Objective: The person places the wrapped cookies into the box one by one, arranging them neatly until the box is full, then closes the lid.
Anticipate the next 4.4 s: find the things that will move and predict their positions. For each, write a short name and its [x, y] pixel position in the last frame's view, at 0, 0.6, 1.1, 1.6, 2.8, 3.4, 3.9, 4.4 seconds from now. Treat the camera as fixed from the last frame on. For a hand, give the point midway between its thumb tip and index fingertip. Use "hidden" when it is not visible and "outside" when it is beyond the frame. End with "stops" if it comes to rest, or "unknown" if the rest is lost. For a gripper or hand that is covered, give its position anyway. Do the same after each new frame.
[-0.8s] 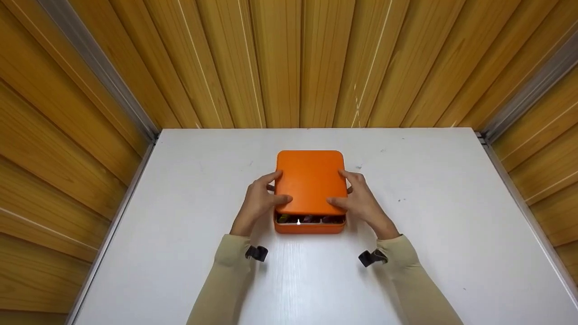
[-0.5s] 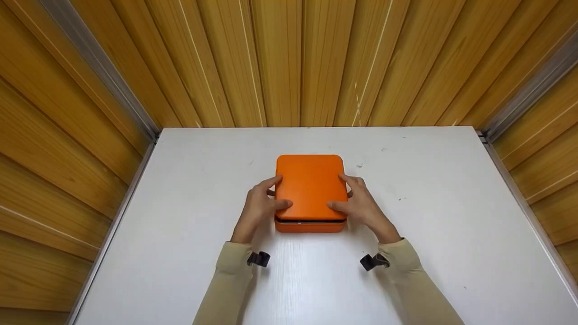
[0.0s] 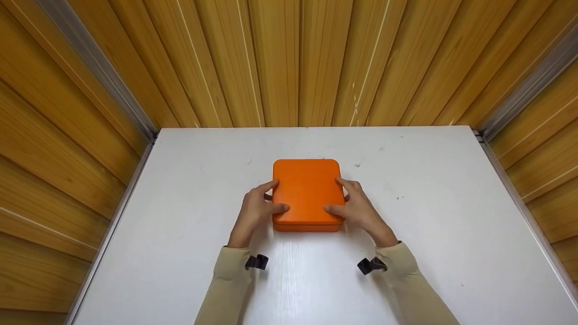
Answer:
left hand: [288, 196] [288, 197] [286, 198] [286, 193] [284, 175] stops
right hand: [335, 195] [336, 196] [335, 196] [335, 196] [335, 173] stops

